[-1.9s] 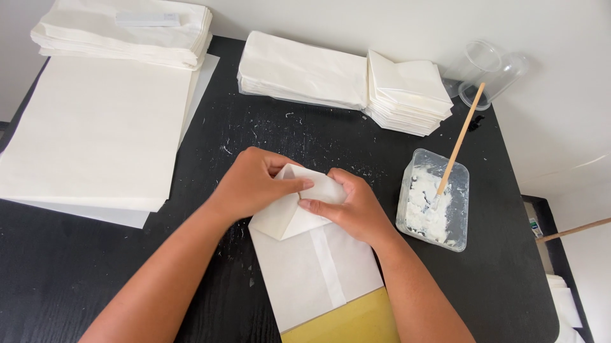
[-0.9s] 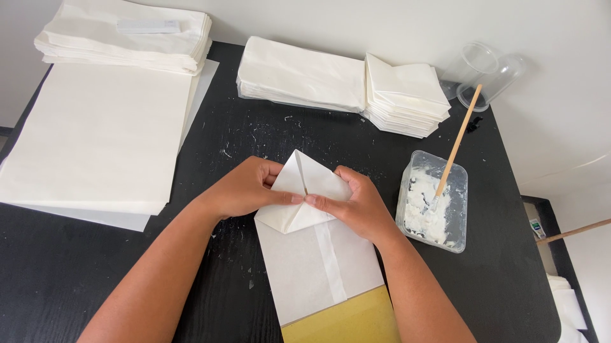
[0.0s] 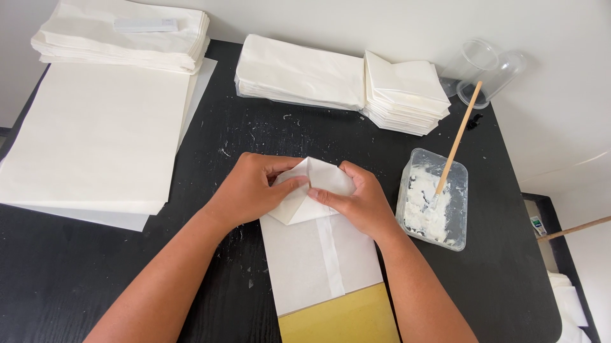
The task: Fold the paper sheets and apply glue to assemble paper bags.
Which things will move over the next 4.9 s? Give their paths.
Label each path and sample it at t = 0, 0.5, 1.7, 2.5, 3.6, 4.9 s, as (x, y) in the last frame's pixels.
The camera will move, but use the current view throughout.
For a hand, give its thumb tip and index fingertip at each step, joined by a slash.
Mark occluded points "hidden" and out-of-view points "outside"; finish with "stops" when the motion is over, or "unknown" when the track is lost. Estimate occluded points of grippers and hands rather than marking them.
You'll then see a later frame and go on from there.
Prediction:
white paper bag with yellow card insert: (321, 252) (320, 253) (319, 242) (317, 244) (317, 234) (322, 233)
left hand: (299, 183)/(308, 167) (307, 185)/(322, 177) (314, 187)/(310, 164) (312, 190)/(309, 152) (314, 209)/(306, 185) (316, 202)/(316, 175)
right hand: (311, 195)/(328, 191) (309, 195)/(325, 191) (329, 183)/(337, 179) (321, 179)/(337, 180) (346, 172)/(360, 149) (399, 146)/(410, 93)

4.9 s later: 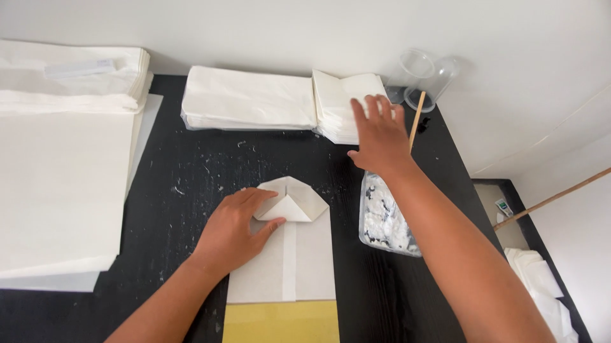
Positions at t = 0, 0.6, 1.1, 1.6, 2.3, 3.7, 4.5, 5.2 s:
stack of folded white paper bags: (346, 105) (343, 90) (260, 172) (464, 310) outside hidden hidden hidden
wooden glue brush: (411, 141) (411, 141) (411, 141) (411, 141) (411, 141) (409, 159) (473, 143) (447, 150)
left hand: (277, 222)/(274, 195) (273, 219)/(270, 190) (280, 216)/(295, 184) outside/(411, 314) (307, 282)/(305, 238) (275, 253)/(271, 210) (274, 243)/(268, 204) (273, 242)/(264, 204)
right hand: (355, 154)/(356, 103) (364, 117)/(357, 105) (319, 209)/(317, 211) outside/(455, 305) outside (400, 166)/(401, 173) (433, 161)/(436, 158) (425, 166)/(424, 166)

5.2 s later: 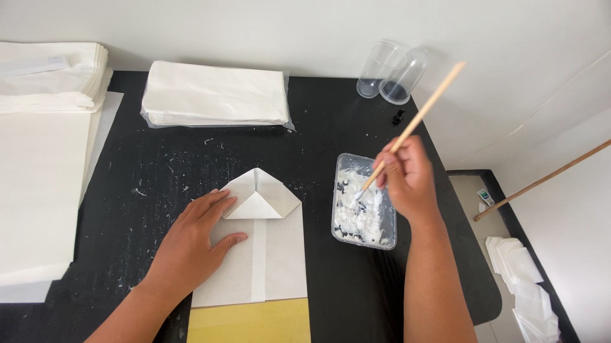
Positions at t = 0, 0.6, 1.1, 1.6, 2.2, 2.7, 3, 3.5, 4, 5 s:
white paper bag with yellow card insert: (254, 248) (250, 253) (264, 249) (268, 252) (255, 223) (255, 229) (257, 225) (257, 223) (262, 225) (252, 222)
wooden glue brush: (409, 131) (414, 134) (402, 186) (402, 161) (325, 128) (309, 138) (304, 132) (289, 134) (288, 138) (296, 137)
left hand: (241, 235)/(232, 196) (239, 239)/(231, 200) (249, 235)/(243, 198) (236, 220)/(241, 213) (235, 208)/(235, 177) (252, 229)/(258, 201) (257, 235)/(262, 203) (269, 250)/(261, 208) (247, 222)/(262, 200) (249, 205)/(248, 183)
right hand: (390, 150)/(390, 150) (394, 157)/(392, 160) (401, 181)/(394, 182) (403, 156)/(401, 151) (320, 124)/(330, 122) (308, 138)/(313, 127) (295, 140)/(304, 129) (277, 154)/(282, 136) (282, 151)/(287, 134) (293, 139)/(304, 127)

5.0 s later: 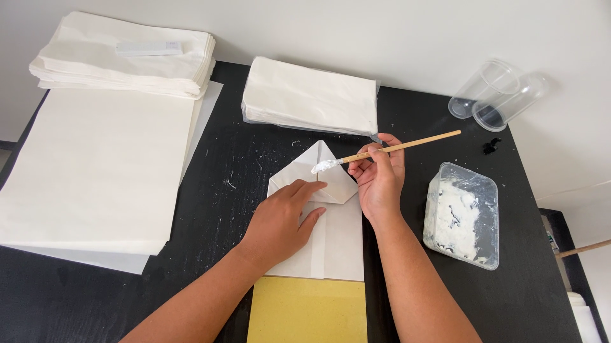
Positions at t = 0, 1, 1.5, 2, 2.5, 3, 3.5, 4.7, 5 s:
wooden glue brush: (387, 151) (370, 152) (372, 151) (370, 153) (370, 154) (373, 151) (370, 152) (378, 145) (375, 146)
left hand: (320, 209)/(321, 186) (333, 258)/(328, 215) (334, 260)/(328, 216) (336, 263)/(331, 220) (338, 267)/(332, 220) (348, 289)/(340, 226) (352, 296)/(341, 226) (352, 297)/(349, 236) (352, 297)/(349, 236)
right hand: (371, 149)/(383, 138) (343, 162)/(351, 153) (345, 162)/(353, 152) (345, 167)/(351, 154) (350, 171)/(351, 156) (352, 171)/(352, 155) (352, 173)/(351, 156) (356, 168)/(355, 145) (347, 165)/(349, 147)

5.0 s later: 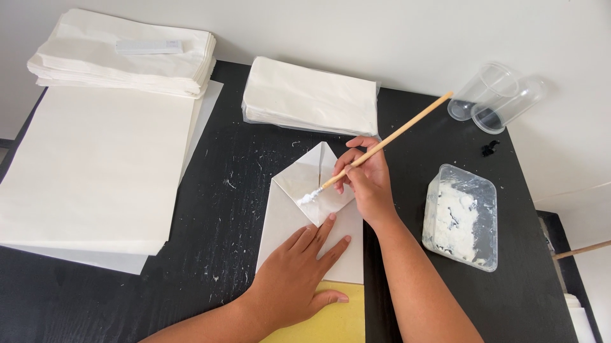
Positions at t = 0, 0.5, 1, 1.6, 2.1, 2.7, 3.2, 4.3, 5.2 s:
wooden glue brush: (375, 149) (376, 149) (459, 190) (427, 206) (421, 203) (432, 211) (437, 260) (425, 256) (429, 256)
left hand: (351, 300)/(348, 238) (351, 300)/(347, 237) (315, 245)/(315, 235) (306, 220)/(314, 209) stops
right hand: (347, 167)/(349, 149) (354, 172)/(353, 152) (423, 181)/(426, 185) (385, 204)/(400, 202) (374, 206)/(390, 205) (378, 210)/(398, 208) (381, 231)/(382, 231) stops

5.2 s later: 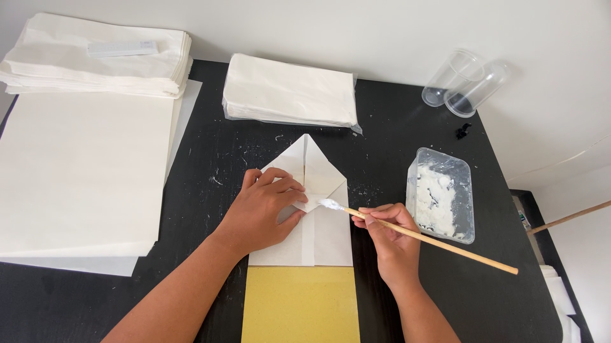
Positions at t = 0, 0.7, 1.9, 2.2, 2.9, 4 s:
wooden glue brush: (418, 236) (415, 238) (449, 246) (530, 166) (471, 156) (458, 154)
left hand: (301, 212)/(305, 202) (302, 213)/(305, 201) (300, 212)/(303, 200) (299, 209)/(306, 197) (296, 207)/(303, 196) (288, 190)/(290, 172)
right hand: (370, 217)/(373, 220) (364, 220)/(367, 222) (397, 212)/(400, 211) (484, 176)/(496, 165) (448, 164)/(489, 143) (310, 198)/(308, 181)

